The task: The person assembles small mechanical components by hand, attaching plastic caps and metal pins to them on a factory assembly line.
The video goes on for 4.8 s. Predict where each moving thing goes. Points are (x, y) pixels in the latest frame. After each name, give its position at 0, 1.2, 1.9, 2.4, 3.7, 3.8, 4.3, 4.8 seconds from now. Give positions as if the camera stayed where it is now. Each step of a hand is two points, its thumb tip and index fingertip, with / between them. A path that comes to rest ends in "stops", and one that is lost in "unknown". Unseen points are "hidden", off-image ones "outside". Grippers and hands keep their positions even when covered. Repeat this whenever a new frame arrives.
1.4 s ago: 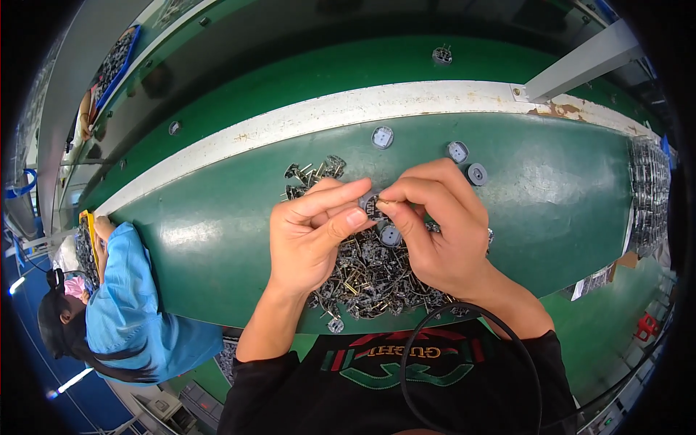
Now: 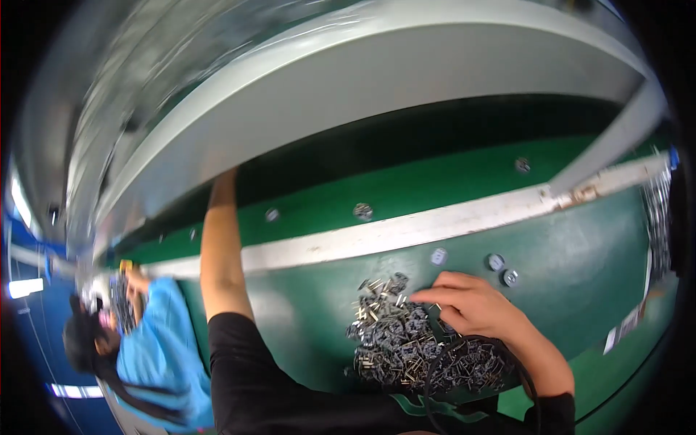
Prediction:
round gray plastic cap: hidden (417, 330) (436, 344) (441, 346) (335, 177) (350, 176) (385, 199) (385, 199)
black insert with metal pins: hidden (430, 354) (440, 358) (443, 345) (336, 175) (351, 175) (385, 196) (385, 196)
round gray plastic cap: (272, 215) (272, 215) (272, 215) (272, 215) (272, 215) (272, 215) (413, 215) (393, 296)
black insert with metal pins: hidden hidden hidden hidden hidden hidden (463, 289) (452, 300)
left hand: (242, 141)/(230, 127) (423, 310)/(418, 274) (444, 323)/(420, 311) (443, 322)/(420, 305) (326, 170)/(323, 162) (340, 165)/(334, 156) (411, 225)/(413, 199) (402, 301)/(397, 270)
right hand: (443, 302)/(427, 295) (444, 309)/(446, 299) (445, 314)/(453, 312) (441, 309)/(450, 307) (493, 301)/(486, 293) (491, 308)/(491, 298) (489, 295)/(489, 285) (455, 280)/(442, 274)

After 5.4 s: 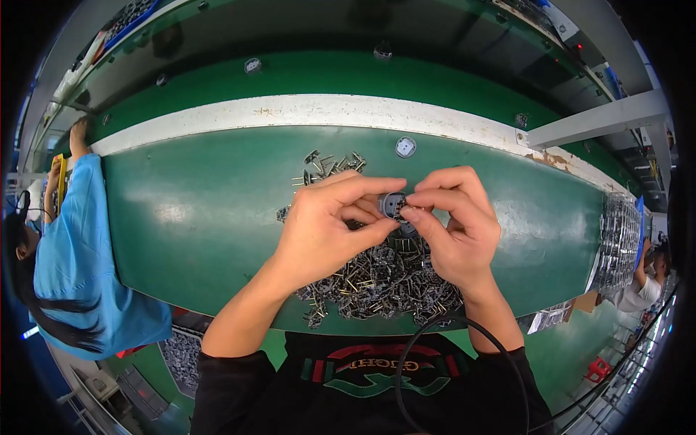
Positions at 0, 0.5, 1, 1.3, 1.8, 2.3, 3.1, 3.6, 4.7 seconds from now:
round gray plastic cap: (393, 204) (389, 203) (261, 86) (261, 66) (287, 61) (330, 55) stops
black insert with metal pins: (403, 207) (391, 204) (262, 85) (261, 65) (287, 59) (331, 53) stops
round gray plastic cap: (253, 66) (253, 66) (253, 66) (253, 66) (325, 65) (363, 94) (392, 225) (400, 208) (420, 67)
black insert with metal pins: hidden hidden hidden (412, 235) (453, 179) (474, 175) (397, 225) (396, 210) (423, 64)
left hand: (388, 225)/(399, 183) (390, 223)/(402, 187) (264, 85)/(260, 79) (263, 66)/(255, 53) (311, 87)/(317, 69) (340, 120)/(338, 94) (399, 240)/(396, 192) (387, 235)/(388, 194) (397, 159)/(418, 136)
right hand: (406, 211)/(410, 197) (406, 211)/(405, 195) (410, 238)/(410, 216) (414, 226)/(413, 215) (439, 196)/(443, 172) (456, 184)/(451, 162) (399, 223)/(402, 212) (405, 221)/(397, 203) (426, 227)/(424, 218)

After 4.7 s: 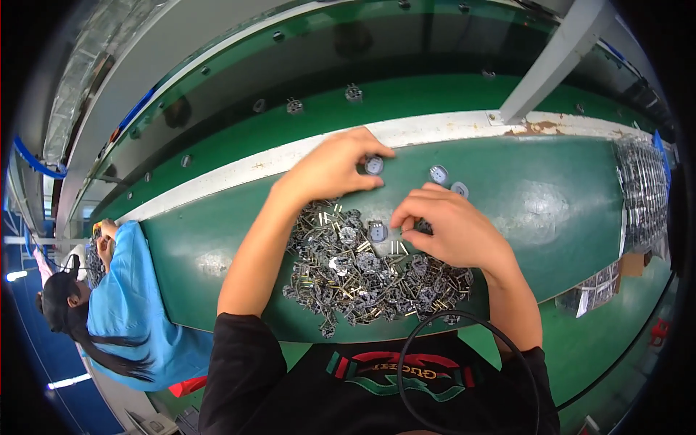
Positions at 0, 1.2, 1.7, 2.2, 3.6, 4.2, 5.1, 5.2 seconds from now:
round gray plastic cap: (373, 165) (386, 215) (379, 220) (379, 219) (335, 84) stops
black insert with metal pins: (420, 226) (398, 210) (378, 218) (381, 219) (335, 82) stops
round gray plastic cap: (259, 105) (259, 105) (259, 105) (259, 105) (387, 143) (375, 198) (353, 99) (350, 90)
black insert with metal pins: hidden hidden hidden hidden (420, 166) (377, 196) (352, 96) (349, 86)
round gray plastic cap: (186, 161) (186, 161) (186, 161) (186, 161) (186, 161) (186, 161) (186, 161) (294, 111)
left hand: (378, 176)/(391, 151) (398, 233)/(393, 196) (400, 233)/(392, 199) (394, 234)/(391, 194) (375, 176)/(383, 141) (389, 234)/(388, 200) (307, 121)/(301, 105) (314, 123)/(308, 106)
right hand: (409, 231)/(404, 223) (409, 204)/(402, 181) (403, 218)/(396, 203) (403, 222)/(390, 207) (424, 185)/(428, 173) (398, 211)/(401, 200) (435, 209)/(430, 205) (424, 205)/(413, 204)

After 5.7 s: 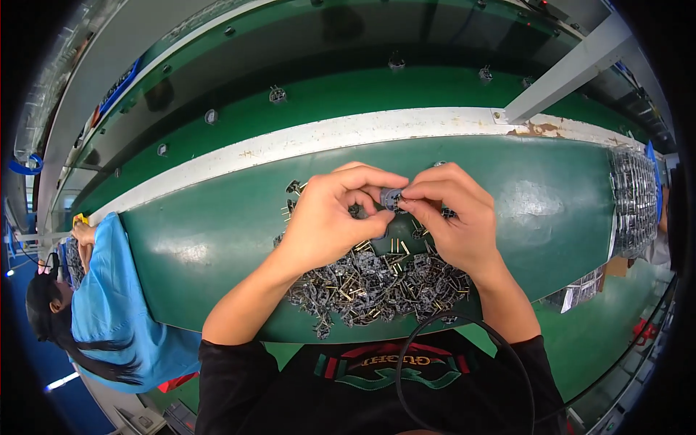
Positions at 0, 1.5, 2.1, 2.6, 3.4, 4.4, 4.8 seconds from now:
round gray plastic cap: (390, 198) (486, 89) stops
black insert with metal pins: (400, 202) (445, 74) stops
round gray plastic cap: (211, 116) (250, 103) (315, 118) (412, 190) (308, 89) (419, 72) (419, 72)
black insert with metal pins: hidden (421, 229) (414, 212) (418, 191) (311, 88) (419, 70) (419, 70)
round gray plastic cap: (163, 149) (163, 149) (163, 149) (163, 149) (163, 149) (378, 165) (406, 202)
left hand: (385, 219)/(401, 184) (250, 106)/(243, 96) (304, 122)/(313, 98) (401, 201)/(414, 169) (304, 89)/(302, 83) (368, 184)/(384, 139) (392, 214)/(412, 173)
right hand: (405, 206)/(408, 194) (437, 222)/(439, 207) (422, 211)/(422, 201) (425, 190)/(433, 179) (441, 198)/(423, 183) (414, 188)/(419, 179) (414, 198)/(417, 191)

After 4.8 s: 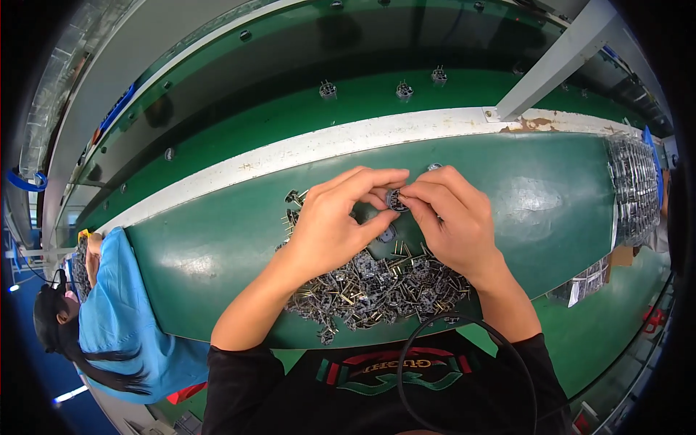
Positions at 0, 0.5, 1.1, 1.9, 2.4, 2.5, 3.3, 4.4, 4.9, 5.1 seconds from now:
round gray plastic cap: (395, 200) (346, 134) (323, 95) stops
black insert with metal pins: (398, 200) (346, 133) (323, 93) stops
round gray plastic cap: hidden hidden hidden (253, 80) (373, 205) (393, 215) (389, 216) (228, 118) (313, 88) (313, 88)
black insert with metal pins: hidden hidden hidden (410, 188) (391, 204) (394, 202) (398, 208) (229, 117) (313, 85) (313, 85)
round gray plastic cap: (170, 154) (170, 154) (170, 154) (170, 154) (170, 154) (170, 154) (170, 154) (170, 154) (268, 100) (273, 112)
left hand: (388, 215)/(404, 173) (336, 132)/(341, 119) (209, 78)/(203, 72) (268, 114)/(265, 84) (385, 222)/(372, 184) (386, 229)/(381, 194) (394, 239)/(390, 191) (232, 114)/(229, 112) (294, 106)/(284, 88) (297, 118)/(289, 98)
right hand: (409, 197)/(411, 190) (418, 209)/(424, 205) (420, 243)/(424, 235) (420, 193)/(418, 182) (397, 205)/(401, 196) (398, 204)/(403, 190) (406, 208)/(413, 198) (393, 256)/(415, 248) (418, 235)/(411, 229) (418, 217)/(412, 209)

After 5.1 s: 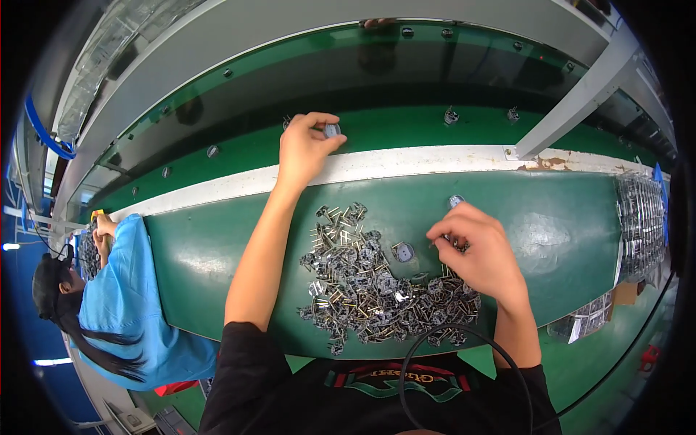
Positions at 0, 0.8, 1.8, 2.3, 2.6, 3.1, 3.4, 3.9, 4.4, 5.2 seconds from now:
round gray plastic cap: (332, 130) (400, 248) (403, 228) (324, 117) (338, 113) stops
black insert with metal pins: (437, 241) (406, 247) (405, 227) (325, 116) (338, 110) stops
round gray plastic cap: (213, 151) (213, 151) (213, 151) (213, 151) (268, 132) (311, 150) (348, 166) (430, 206) (429, 222) (426, 214)
black insert with metal pins: hidden hidden hidden hidden (434, 247) (420, 246) (420, 247) (417, 231) (429, 229) (419, 218)
left hand: (337, 138)/(331, 118) (404, 269)/(395, 240) (386, 233)/(386, 215) (323, 112)/(317, 110) (274, 136)/(267, 123) (309, 160)/(312, 133) (325, 156)/(326, 149) (401, 205)/(410, 188) (412, 244)/(418, 207) (411, 226)/(414, 206)
right hand: (441, 244)/(437, 236) (409, 250)/(417, 247) (427, 250)/(423, 237) (443, 268)/(425, 265) (436, 248)/(428, 240) (423, 241)/(425, 233) (423, 241)/(424, 233) (424, 233)/(427, 221) (435, 229)/(440, 218) (431, 226)/(432, 216)

